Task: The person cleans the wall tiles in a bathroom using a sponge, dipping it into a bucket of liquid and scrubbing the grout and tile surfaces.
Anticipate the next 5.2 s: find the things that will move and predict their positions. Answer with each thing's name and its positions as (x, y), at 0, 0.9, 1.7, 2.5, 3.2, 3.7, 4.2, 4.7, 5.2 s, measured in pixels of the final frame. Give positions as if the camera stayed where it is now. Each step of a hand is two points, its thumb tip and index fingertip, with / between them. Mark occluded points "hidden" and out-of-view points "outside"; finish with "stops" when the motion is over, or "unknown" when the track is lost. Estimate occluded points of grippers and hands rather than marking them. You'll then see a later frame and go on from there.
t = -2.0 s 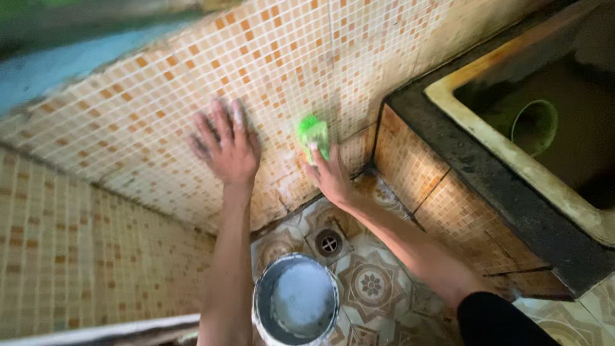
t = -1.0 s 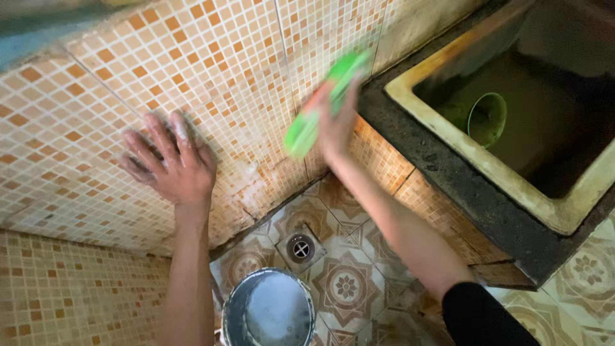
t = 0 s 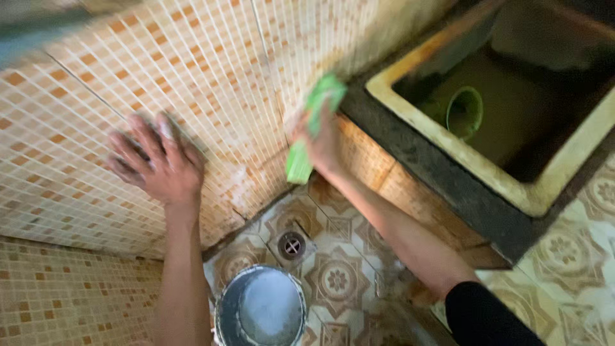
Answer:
green scrub brush: (315, 127) (312, 146) (324, 156) (274, 163) (297, 160) (277, 174) (259, 176) (210, 194) (201, 180)
left hand: (172, 140)/(153, 113) (171, 138)/(149, 110) (169, 145)/(149, 119) (172, 147)/(149, 120) (175, 147)/(152, 122) (177, 148)/(154, 122) (191, 143)/(169, 117) (195, 213)/(178, 185) (201, 253)/(181, 226)
right hand: (300, 127)/(325, 96) (296, 160)/(314, 127) (311, 166)/(324, 129) (268, 186)/(277, 155) (283, 168)/(310, 142) (267, 196)/(278, 167) (258, 191)/(262, 186) (162, 182)/(174, 158) (205, 200)/(165, 185)

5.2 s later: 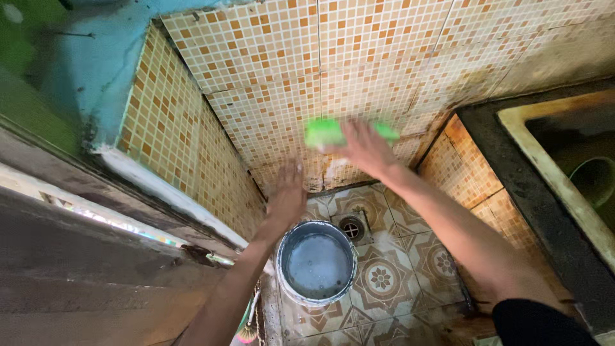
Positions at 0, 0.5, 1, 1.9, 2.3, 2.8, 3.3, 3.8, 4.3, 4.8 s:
green scrub brush: (348, 134) (356, 128) (384, 135) (376, 158) (380, 159) (382, 163) (385, 179) (382, 163) (367, 196) (374, 164)
left hand: (302, 190)/(297, 165) (329, 222)/(319, 196) (332, 231)/(328, 220) (350, 163)/(360, 172) (352, 165)/(365, 178) (360, 163)/(370, 173) (371, 181)/(375, 187) (360, 166)/(363, 168) (351, 195)/(356, 195) (346, 165)/(354, 170)
right hand: (340, 149)/(325, 124) (354, 143)/(334, 139) (375, 150)/(378, 140) (375, 157)/(410, 160) (375, 159)/(412, 161) (381, 162)/(411, 167) (386, 177)/(409, 183) (386, 163)/(388, 160) (364, 192)/(356, 193) (374, 164)/(379, 161)

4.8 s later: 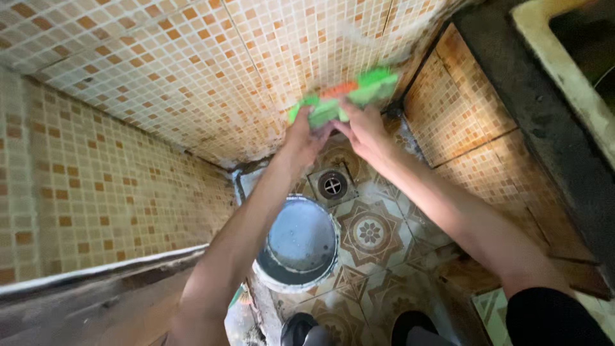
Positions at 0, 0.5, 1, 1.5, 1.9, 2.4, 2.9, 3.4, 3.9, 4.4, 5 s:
green scrub brush: (344, 98) (324, 133) (348, 131) (342, 134) (339, 132) (352, 127) (357, 126) (354, 126) (361, 122) stops
gray plastic bucket: (293, 243) (293, 243) (293, 243) (293, 243) (293, 243) (293, 243) (288, 245) (280, 271) (302, 273) (325, 276) (325, 276)
left hand: (309, 104)/(322, 108) (301, 143)/(301, 164) (310, 158)/(298, 159) (316, 155)/(304, 151) (310, 154)/(301, 152) (321, 163)/(301, 176) (282, 205)/(283, 202) (267, 228)/(287, 225) (293, 228)/(314, 224) (320, 226)/(325, 212) (330, 161)/(324, 153)
right hand: (342, 100)/(348, 94) (323, 134)/(324, 134) (345, 121)/(342, 122) (342, 132)/(341, 141) (339, 151)/(341, 130) (347, 138)/(350, 126) (350, 135)/(358, 131) (349, 134)/(355, 129) (355, 126)/(363, 122) (355, 126)/(360, 122) (357, 132)/(364, 125)

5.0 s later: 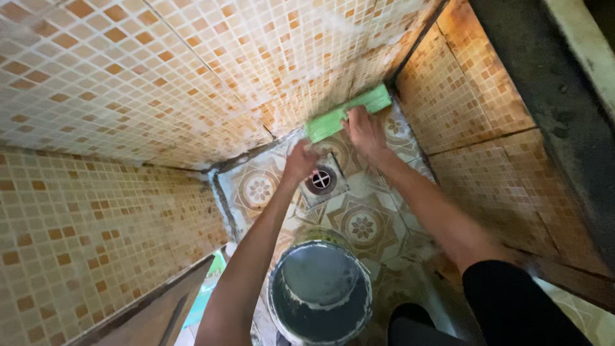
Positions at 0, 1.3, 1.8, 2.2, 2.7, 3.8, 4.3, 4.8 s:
green scrub brush: (348, 112) (369, 159) (389, 122) (373, 141) (393, 122) (414, 157) (403, 127) (407, 132)
left hand: (314, 156)/(308, 146) (312, 196)/(302, 174) (311, 197)/(303, 161) (307, 197)/(303, 160) (307, 196)/(305, 158) (310, 189)/(305, 158) (309, 193)/(306, 157) (312, 185)/(306, 155)
right hand: (343, 123)/(350, 114) (370, 167)/(365, 158) (371, 136)/(381, 113) (375, 156)/(360, 132) (387, 135)/(385, 114) (406, 170)/(402, 147) (385, 137)/(382, 120) (392, 138)/(388, 124)

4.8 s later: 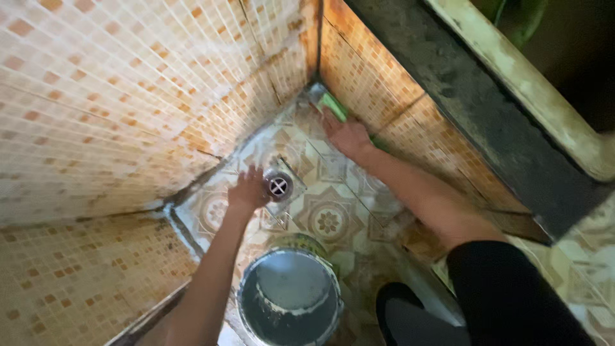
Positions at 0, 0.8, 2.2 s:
green scrub brush: (348, 122) (369, 155) (326, 126)
left hand: (273, 195)/(261, 167) (272, 201)/(262, 168) (320, 189)/(303, 150)
right hand: (335, 132)/(329, 119) (357, 158)/(351, 144) (340, 101)/(315, 111)

